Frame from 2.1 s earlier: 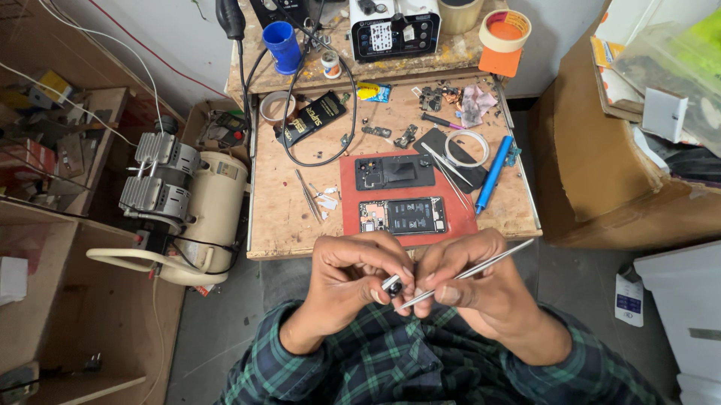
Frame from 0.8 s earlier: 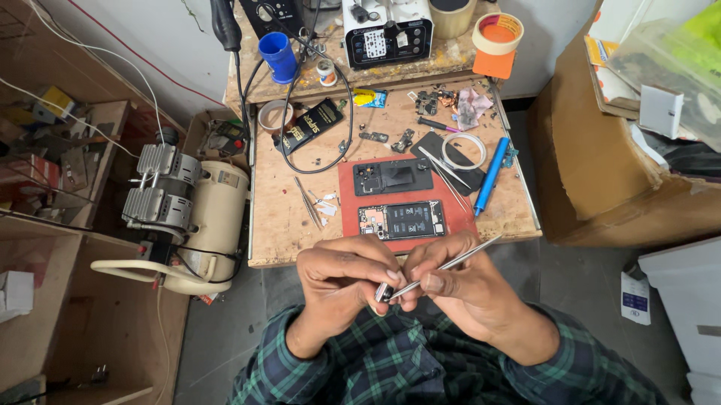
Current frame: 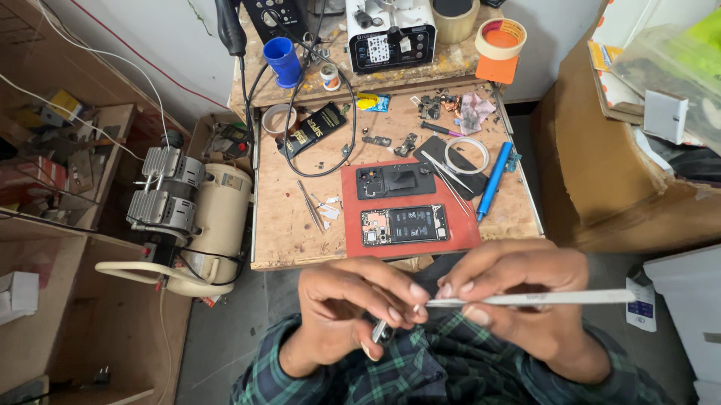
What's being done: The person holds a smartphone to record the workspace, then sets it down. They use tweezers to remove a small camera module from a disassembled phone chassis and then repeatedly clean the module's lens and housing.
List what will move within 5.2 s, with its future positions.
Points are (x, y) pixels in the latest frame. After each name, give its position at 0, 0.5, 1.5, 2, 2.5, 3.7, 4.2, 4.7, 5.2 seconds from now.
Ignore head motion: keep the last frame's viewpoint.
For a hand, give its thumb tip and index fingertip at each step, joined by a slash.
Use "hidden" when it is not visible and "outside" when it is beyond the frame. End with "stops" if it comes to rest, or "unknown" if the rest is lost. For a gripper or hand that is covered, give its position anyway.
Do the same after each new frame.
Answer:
long silver tweezers: (530, 298) (494, 377) (541, 333) (536, 327) (583, 352) (516, 301) (497, 293) (509, 294) (497, 287)
small silver and black camera module: (382, 331) (400, 380) (417, 337) (416, 336) (419, 381) (415, 334) (414, 331) (412, 323) (410, 318)
left hand: (372, 350)/(394, 317) (388, 388)/(412, 365) (404, 351)/(428, 322) (406, 349)/(427, 322) (402, 384)/(427, 365) (410, 345)/(420, 317) (403, 336)/(418, 315) (407, 334)/(416, 306) (400, 325)/(413, 303)
right hand: (471, 307)/(469, 294) (546, 376)/(517, 362) (460, 353)/(461, 343) (459, 349)/(456, 338) (554, 363)/(512, 360) (460, 319)/(461, 316) (455, 311)/(452, 318) (457, 306)/(453, 308) (450, 305)/(445, 311)

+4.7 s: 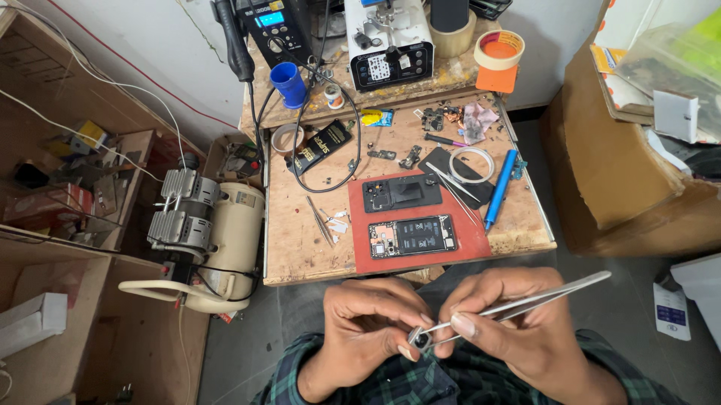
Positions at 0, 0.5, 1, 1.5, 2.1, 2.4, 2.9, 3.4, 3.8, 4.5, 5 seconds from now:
long silver tweezers: (517, 306) (504, 298) (540, 346) (533, 369) (431, 360) (426, 368) (518, 382) (535, 370) (519, 315) (508, 295) (503, 292)
small silver and black camera module: (419, 337) (417, 332) (416, 322) (415, 325) (410, 327) (410, 331) (408, 330) (407, 335) (415, 333) stops
left hand: (414, 349)/(423, 320) (407, 339)/(420, 317) (411, 327)/(411, 304) (418, 334)/(408, 310) (408, 341)/(400, 312) (406, 339)/(400, 318) (409, 340)/(402, 316) (408, 346)/(409, 319) (409, 346)/(418, 315) (406, 332)/(412, 314) (405, 333)/(414, 317)
right hand: (464, 319)/(461, 321) (457, 318)/(452, 324) (460, 340)/(470, 318) (453, 342)/(467, 329) (428, 375)/(440, 367) (417, 369)/(424, 367) (450, 359)/(462, 347) (448, 346)/(462, 333) (456, 325)/(456, 312) (450, 319)/(452, 303) (450, 328)/(449, 310)

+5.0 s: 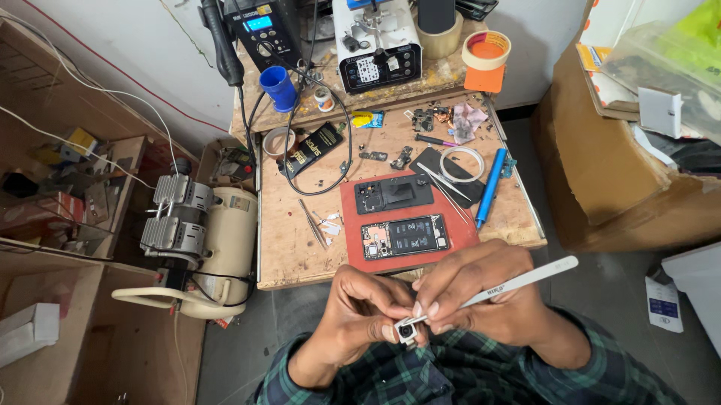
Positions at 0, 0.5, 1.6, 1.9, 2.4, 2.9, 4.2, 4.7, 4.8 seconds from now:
long silver tweezers: (491, 291) (491, 287) (496, 305) (495, 300) (513, 353) (451, 364) (501, 357) (420, 336) (416, 342)
small silver and black camera module: (406, 330) (399, 326) (401, 326) (402, 326) (401, 312) (402, 300) (397, 303) stops
left hand: (395, 336)/(404, 319) (388, 330)/(402, 313) (391, 329)/(402, 315) (393, 330)/(404, 313) (400, 324)/(400, 301) (405, 312)/(403, 288) (402, 317)/(386, 295) (394, 315)/(386, 295) (393, 314)/(385, 296)
right hand: (440, 330)/(439, 312) (439, 319)/(439, 299) (436, 327)/(437, 308) (436, 323)/(437, 304) (423, 323)/(437, 309) (410, 327)/(421, 319) (425, 331)/(438, 315) (414, 349)/(428, 337) (413, 354)/(424, 342)

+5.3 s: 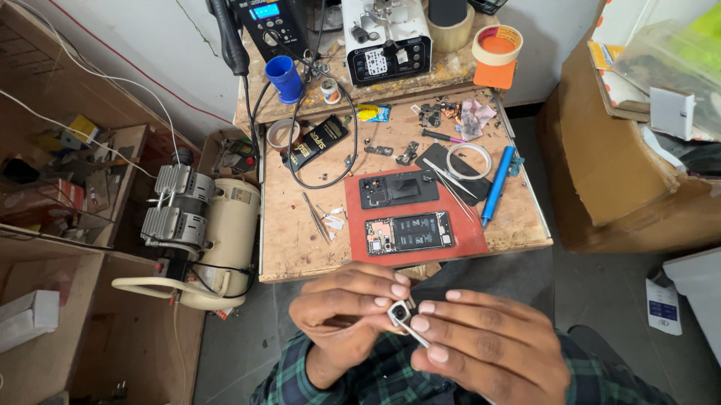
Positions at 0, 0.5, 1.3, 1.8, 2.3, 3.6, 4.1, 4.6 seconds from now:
long silver tweezers: (430, 348) (461, 365) (519, 311) (525, 281) (521, 303) (482, 301) (482, 304) (527, 281)
small silver and black camera module: (399, 313) (402, 313) (406, 314) (410, 328) (403, 326) (401, 342) (402, 346) (391, 309)
left hand: (404, 321)/(386, 303) (403, 317)/(388, 303) (412, 310)/(402, 300) (409, 337)/(405, 313) (391, 334)/(406, 310) (385, 346)/(404, 322) (385, 349)/(405, 327) (378, 316)/(393, 292)
right hand: (413, 365)/(432, 348) (418, 374)/(436, 341) (449, 314)/(448, 304) (471, 301)/(462, 295) (459, 323)/(453, 305) (453, 331)/(440, 314) (454, 336)/(442, 319) (486, 308)/(473, 283)

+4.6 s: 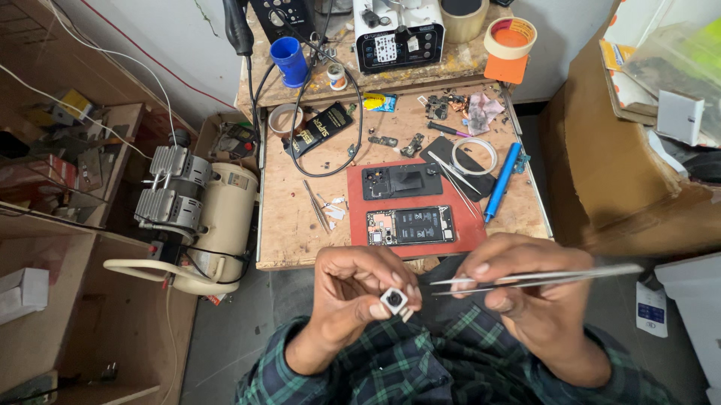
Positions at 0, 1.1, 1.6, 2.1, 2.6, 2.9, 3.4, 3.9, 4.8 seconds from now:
long silver tweezers: (536, 278) (500, 328) (501, 327) (501, 323) (487, 325) (490, 329) (490, 323) (484, 319) (484, 321)
small silver and black camera module: (394, 300) (419, 306) (422, 315) (424, 319) (422, 307) (418, 297) (415, 283) (413, 278) (408, 274)
left hand: (380, 307)/(396, 283) (412, 320)/(412, 291) (416, 327)/(417, 286) (426, 331)/(426, 303) (428, 311)/(415, 285) (421, 300)/(419, 284) (417, 289)/(417, 274) (410, 293)/(411, 271) (402, 286)/(406, 260)
right hand: (492, 303)/(479, 278) (435, 314)/(455, 298) (441, 312)/(457, 299) (441, 306)/(453, 290) (434, 305)/(432, 290) (430, 306)/(428, 288) (428, 300)/(428, 281) (428, 295)/(423, 277) (423, 287)/(421, 270)

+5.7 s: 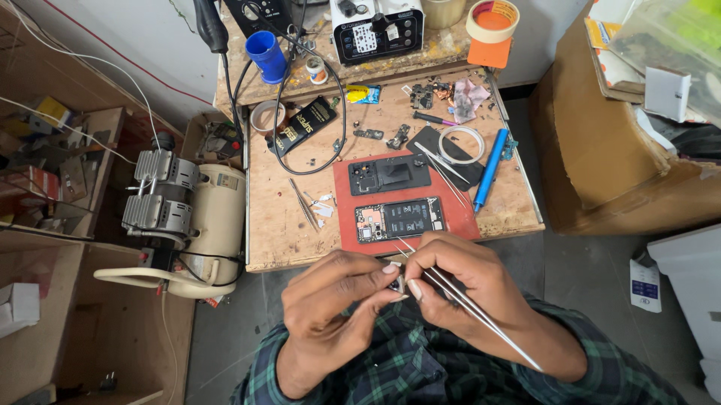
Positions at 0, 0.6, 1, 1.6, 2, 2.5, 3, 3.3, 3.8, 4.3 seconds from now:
long silver tweezers: (470, 305) (481, 324) (475, 320) (479, 327) (467, 334) (457, 335) (465, 331) (469, 331) (473, 327) (478, 322)
small silver and black camera module: (398, 282) (394, 280) (401, 287) (399, 293) (395, 297) (402, 290) (399, 298) (395, 303) (393, 301) (389, 298)
left hand: (395, 291)/(392, 267) (387, 287)/(385, 267) (394, 294)/(395, 273) (395, 304)/(393, 280) (393, 301)/(389, 283) (400, 300)/(396, 276) (391, 301)/(401, 293) (385, 308)/(399, 294) (383, 306)/(395, 292) (382, 306)/(391, 293)
right hand: (412, 288)/(414, 276) (410, 291)/(408, 269) (413, 288)/(418, 275) (412, 299)/(417, 283) (405, 301)/(411, 279) (415, 293)/(420, 278) (420, 305)/(423, 290) (423, 310)/(426, 294) (428, 306)/(430, 291) (442, 287)/(446, 270)

